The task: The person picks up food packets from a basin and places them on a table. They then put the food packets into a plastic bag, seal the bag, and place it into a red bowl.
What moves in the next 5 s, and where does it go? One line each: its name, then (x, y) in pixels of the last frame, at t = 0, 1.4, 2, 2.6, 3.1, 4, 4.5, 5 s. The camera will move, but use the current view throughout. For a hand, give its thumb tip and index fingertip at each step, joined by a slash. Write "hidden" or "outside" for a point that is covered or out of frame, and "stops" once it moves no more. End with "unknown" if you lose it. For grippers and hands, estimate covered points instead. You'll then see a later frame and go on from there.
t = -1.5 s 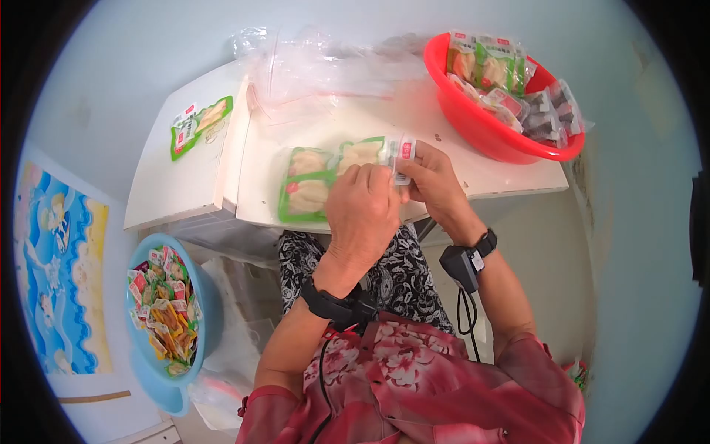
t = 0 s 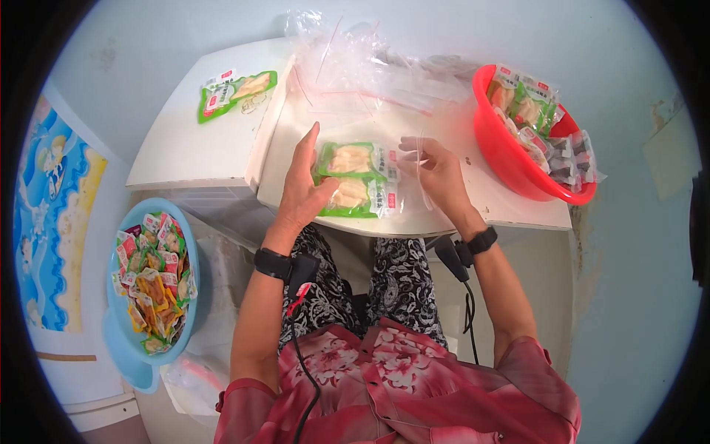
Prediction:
clear zip plastic bag: (369, 180) (370, 177) (376, 179) (382, 181) (396, 183) (384, 184) (386, 187) (380, 187)
green and white food packet: (244, 89) (244, 89) (250, 85) (269, 100) (462, 197) (495, 203) (446, 185) (398, 193)
left hand: (332, 180)/(316, 125) (332, 171)/(332, 137) (260, 93)/(248, 81) (251, 94)/(269, 76) (446, 224)/(444, 196) (421, 183)/(413, 186) (430, 180)/(426, 182) (350, 177)/(338, 149)
right hand: (397, 161)/(402, 147) (447, 166)/(446, 166) (446, 167)/(445, 165) (462, 173)/(462, 168) (482, 215)/(480, 204) (507, 216)/(503, 212) (463, 190)/(457, 186) (429, 196)/(416, 190)

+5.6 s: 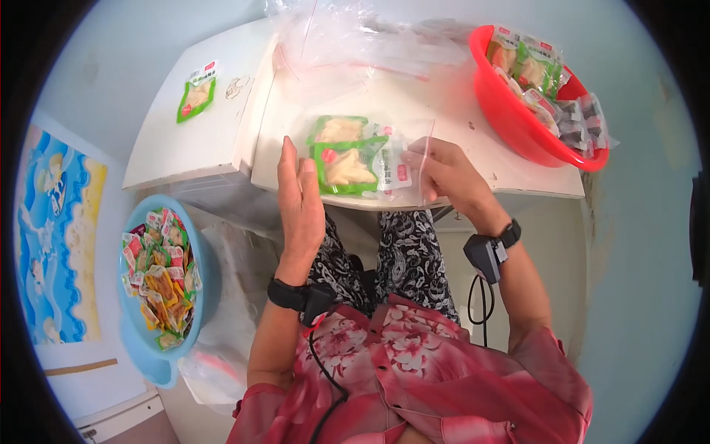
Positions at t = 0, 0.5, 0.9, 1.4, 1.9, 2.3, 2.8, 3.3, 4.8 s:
clear zip plastic bag: (368, 162) (368, 161) (368, 160) (367, 157) (406, 156) (387, 158) (386, 158) (375, 158) (358, 157)
green and white food packet: (346, 131) (348, 132) (350, 131) (352, 131) (365, 127) (381, 129) (381, 129) (366, 129) hidden
green and white food packet: (358, 168) (351, 170) (345, 170) (346, 169) (362, 167) (380, 165) (380, 165) (369, 166) (343, 171)
green and white food packet: (197, 93) (197, 93) (197, 93) (198, 87) (359, 182) (454, 209) (456, 163) (418, 144) (370, 132)
left hand: (311, 163)/(292, 141) (318, 170)/(290, 139) (193, 118)/(190, 106) (204, 98)/(172, 77) (335, 210)/(334, 156) (411, 206)/(407, 163) (422, 168)/(410, 151) (429, 160)/(430, 158) (321, 169)/(309, 100)
right hand: (405, 159)/(403, 165) (402, 169)/(400, 173) (453, 155)/(447, 162) (446, 161)/(441, 163) (478, 170)/(466, 156) (489, 208)/(481, 205) (481, 170)/(474, 169) (442, 151)/(432, 147) (390, 141)/(387, 143)

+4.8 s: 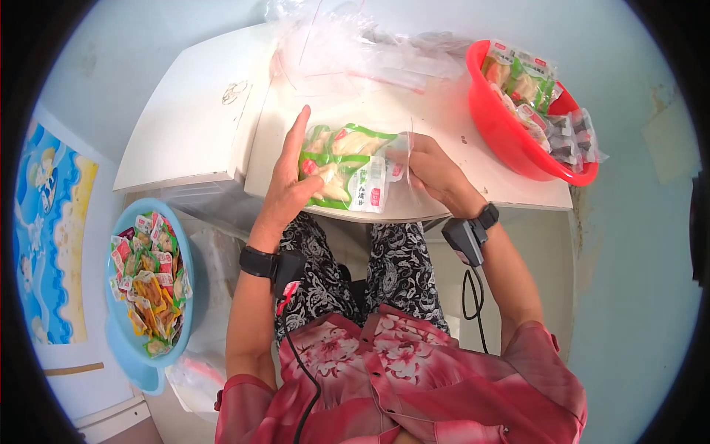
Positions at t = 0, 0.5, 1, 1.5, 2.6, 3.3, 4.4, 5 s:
clear zip plastic bag: (355, 169) (352, 168) (352, 167) (352, 167) (345, 169) (355, 166) (387, 144) (380, 148)
green and white food packet: (342, 183) (336, 183) (333, 184) (334, 183) (330, 185) (351, 177) (409, 158) (402, 158)
green and white food packet: (366, 144) (363, 143) (354, 145) (355, 145) (339, 148) (348, 145) (372, 153) (369, 157)
left hand: (318, 180)/(308, 110) (314, 182)/(305, 120) (313, 187)/(312, 129) (313, 187)/(311, 130) (320, 184)/(307, 123) (347, 190)/(327, 138) (350, 172)/(342, 153) (354, 176)/(345, 179)
right hand: (386, 153)/(383, 156) (387, 149)/(382, 146) (370, 154)/(378, 154) (375, 135)/(378, 139) (350, 155)/(367, 140) (401, 157)/(402, 166) (414, 161)/(434, 140) (412, 162)/(426, 145)

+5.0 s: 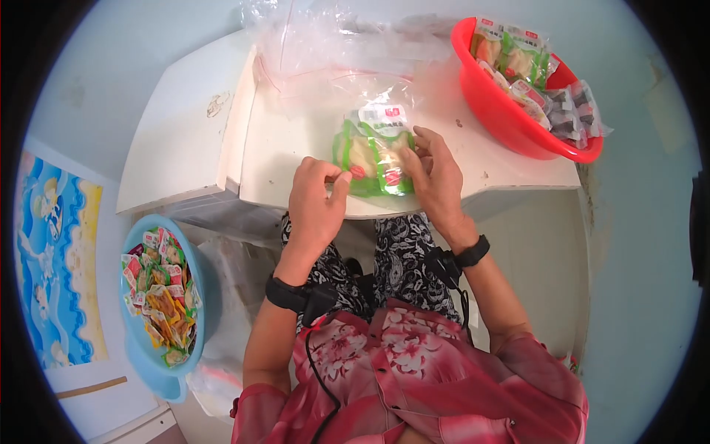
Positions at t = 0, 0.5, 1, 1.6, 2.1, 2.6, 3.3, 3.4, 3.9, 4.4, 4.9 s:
clear zip plastic bag: (368, 142) (364, 137) (367, 143) (366, 147) (343, 90) (351, 135) (347, 136) (338, 137) (331, 138) (340, 133) (335, 130)
green and white food packet: (388, 151) (381, 149) (382, 161) (385, 159) (374, 101) (379, 133) (373, 139) (370, 139) (365, 138) (376, 131) (368, 130)
green and white food packet: (356, 153) (340, 151) (344, 155) (338, 158) (317, 115) (330, 150) (328, 153) (323, 155) (323, 160) (329, 159) (321, 159)
left hand: (344, 174)/(336, 178) (320, 176)/(318, 177) (320, 179)/(318, 181) (327, 143)/(300, 121) (311, 116)/(277, 64) (353, 165)/(309, 91) (331, 131)/(331, 117) (322, 135)/(326, 126) (315, 133)/(320, 128) (339, 155)/(334, 134) (329, 154)/(324, 132)
right hand: (402, 153)/(417, 133) (399, 161)/(408, 141) (373, 164)/(375, 156) (396, 134)/(418, 105) (394, 88)/(414, 34) (403, 118)/(404, 85) (385, 127)/(388, 104) (384, 129)/(390, 104) (358, 191)/(385, 119) (371, 167)/(399, 125) (382, 158)/(407, 119)

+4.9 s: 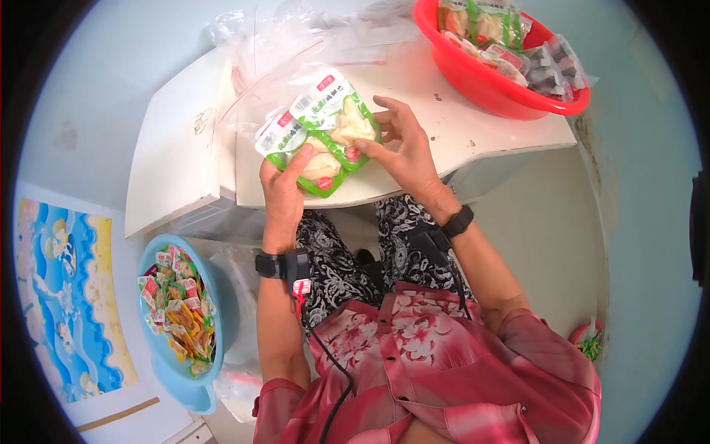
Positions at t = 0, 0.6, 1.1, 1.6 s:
clear zip plastic bag: (311, 124) (305, 132) (286, 118) (346, 150)
left hand: (308, 148)/(302, 128) (273, 132)/(311, 113) (308, 151)/(293, 117) (343, 159)/(301, 106)
right hand: (359, 143)/(378, 101) (338, 149)/(351, 137) (365, 116)/(370, 107) (379, 144)/(378, 102)

